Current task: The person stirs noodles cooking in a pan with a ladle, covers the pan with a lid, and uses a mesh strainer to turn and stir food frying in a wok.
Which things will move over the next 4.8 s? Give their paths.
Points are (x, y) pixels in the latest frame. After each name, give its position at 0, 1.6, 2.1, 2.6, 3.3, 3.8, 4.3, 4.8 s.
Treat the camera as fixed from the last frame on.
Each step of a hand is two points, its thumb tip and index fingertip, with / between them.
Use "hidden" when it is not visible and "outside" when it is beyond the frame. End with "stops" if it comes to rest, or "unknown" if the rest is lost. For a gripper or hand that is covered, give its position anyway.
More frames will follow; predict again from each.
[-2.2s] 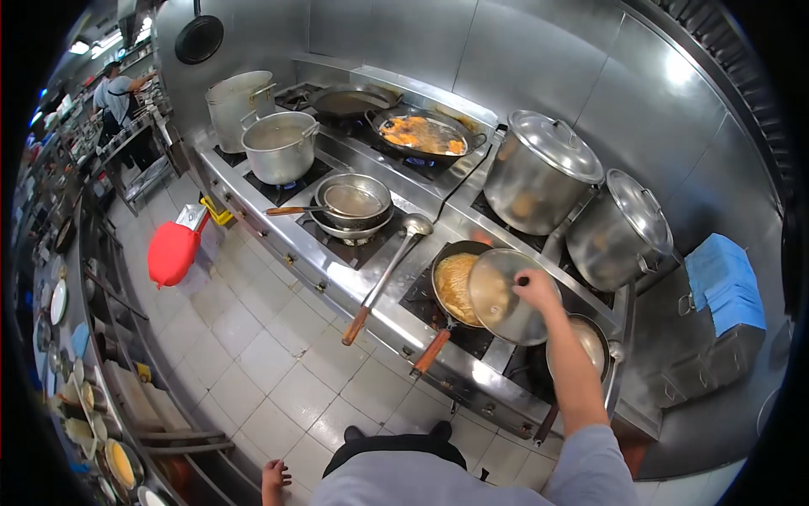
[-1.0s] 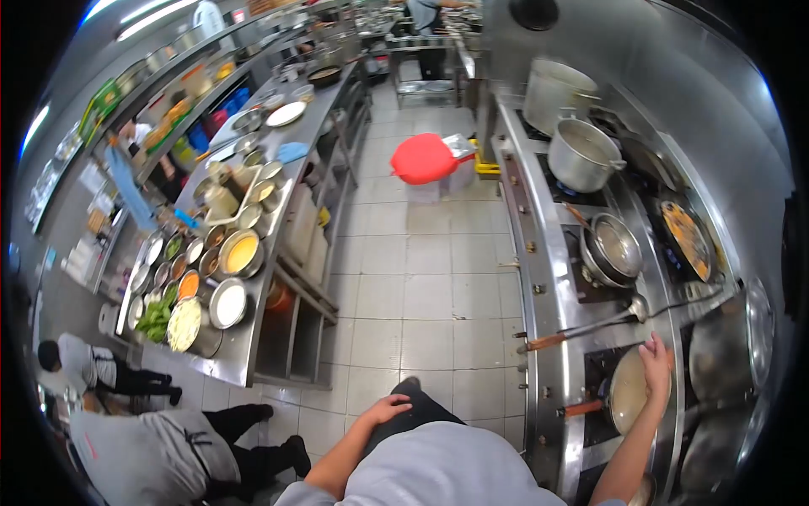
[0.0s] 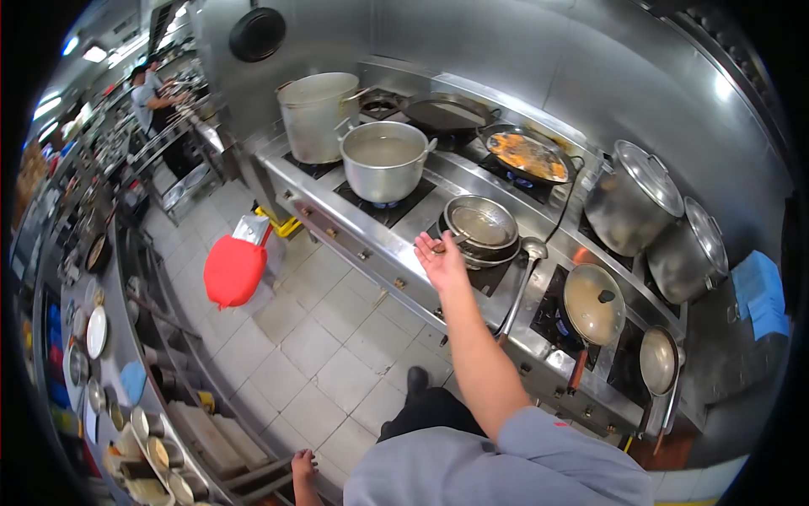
mesh strainer with wooden handle: (480, 224) hidden hidden hidden (539, 145) (532, 156) (566, 154) (560, 149)

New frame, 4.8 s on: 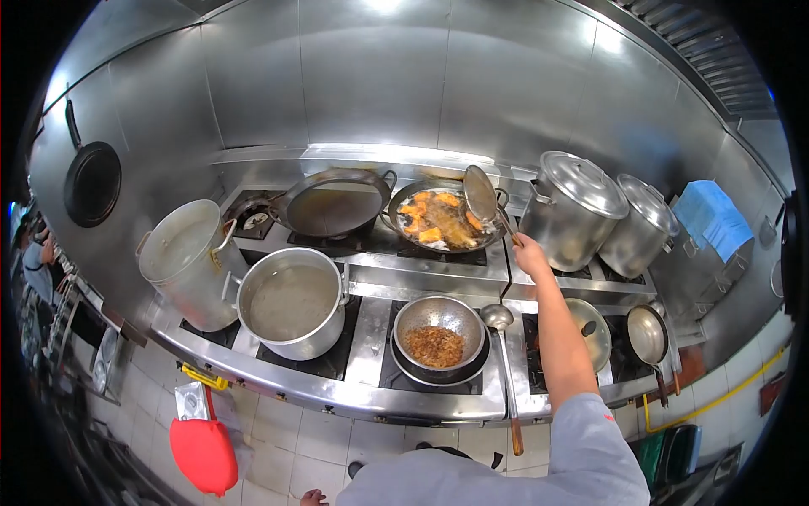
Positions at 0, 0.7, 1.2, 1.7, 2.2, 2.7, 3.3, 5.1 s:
mesh strainer with wooden handle: (480, 195) (459, 220) (449, 214) (447, 209) (470, 205) (452, 205) (434, 196) (440, 199)
right hand: (515, 244)/(517, 230) (514, 268)/(512, 256) (534, 267)/(527, 248) (527, 263)/(520, 245) (527, 252)/(523, 240) (494, 239)/(492, 232) (487, 241)/(484, 232) (468, 234)/(468, 241)

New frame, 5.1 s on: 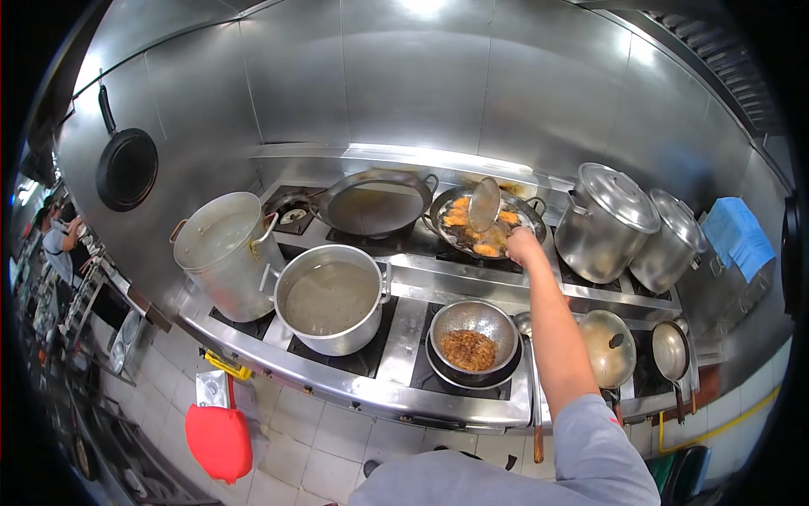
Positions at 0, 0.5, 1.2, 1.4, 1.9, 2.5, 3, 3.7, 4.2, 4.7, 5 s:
mesh strainer with wooden handle: (484, 205) (475, 203) (479, 220) (482, 213) (472, 197) (494, 203) (489, 205) (477, 201) (472, 201) (470, 203) (478, 211)
right hand: (510, 241)/(509, 248) (511, 243)/(505, 236) (515, 258)/(511, 253) (523, 258)/(521, 250) (515, 249)/(515, 238) (519, 234)/(514, 231) (499, 228)/(496, 232) (503, 230)/(497, 231) (505, 230)/(502, 226) (511, 235)/(505, 230) (512, 237)/(506, 240)

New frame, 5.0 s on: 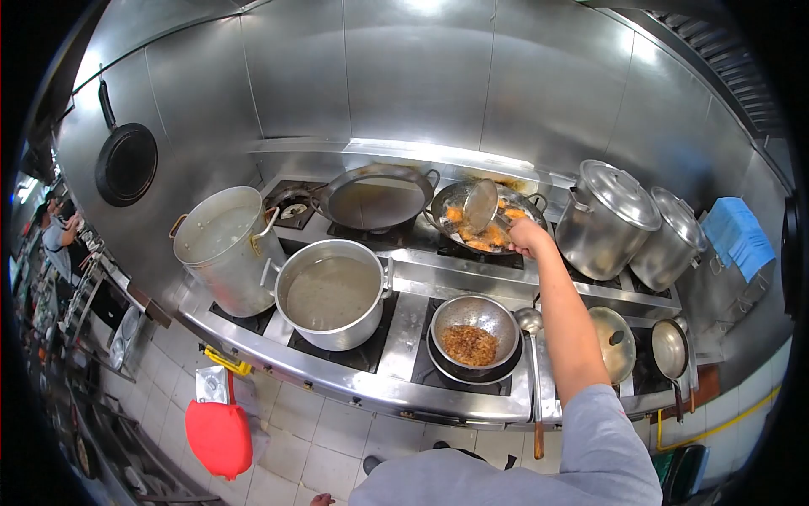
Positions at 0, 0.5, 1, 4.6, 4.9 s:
mesh strainer with wooden handle: (480, 206) (475, 204) (475, 181) (523, 184) (498, 191)
right hand: (514, 232)/(508, 236) (506, 231)/(501, 230) (516, 225)/(513, 213) (542, 237)/(540, 233) (536, 247)/(534, 238)

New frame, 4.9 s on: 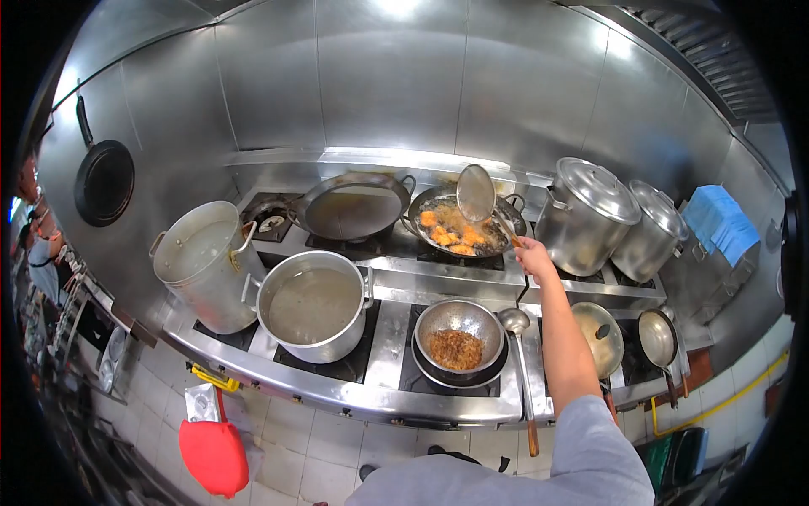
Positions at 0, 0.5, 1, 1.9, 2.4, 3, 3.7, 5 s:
mesh strainer with wooden handle: (475, 194) (485, 181) (483, 306) (458, 311) stops
left hand: (325, 504)/(328, 505) (323, 505)/(326, 505) (316, 496)/(318, 496) (346, 499)/(344, 500) outside outside outside outside
right hand: (516, 248)/(514, 239) (508, 243)/(505, 233) (472, 405)/(478, 392) (478, 490)/(481, 485) outside/(495, 505) outside outside outside

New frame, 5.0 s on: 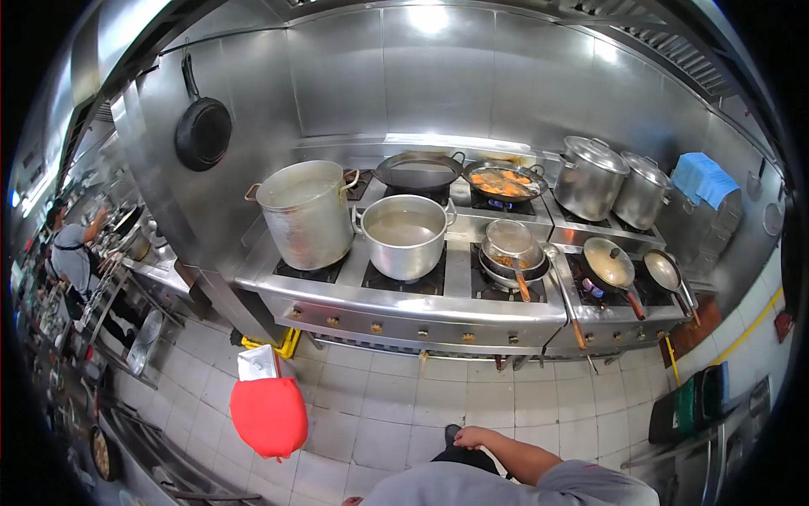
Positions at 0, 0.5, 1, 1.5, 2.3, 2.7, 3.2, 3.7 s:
mesh strainer with wooden handle: (509, 238) (509, 238) (509, 238) (509, 238) (509, 238) (509, 237) (531, 173) (536, 179)
left hand: (361, 490)/(361, 489) (361, 491)/(362, 490) (364, 491)/(367, 490) (368, 498)/(370, 497) (368, 497)/(363, 493) (376, 462)/(374, 462) (416, 429)/(411, 432) (415, 430)/(413, 436)
right hand: (454, 442)/(455, 440) (468, 445)/(470, 443) (469, 446)/(471, 444) (470, 447)/(471, 444) (535, 312)/(530, 318) (519, 280)/(515, 282) (574, 216)/(576, 203) (573, 190)/(569, 179)

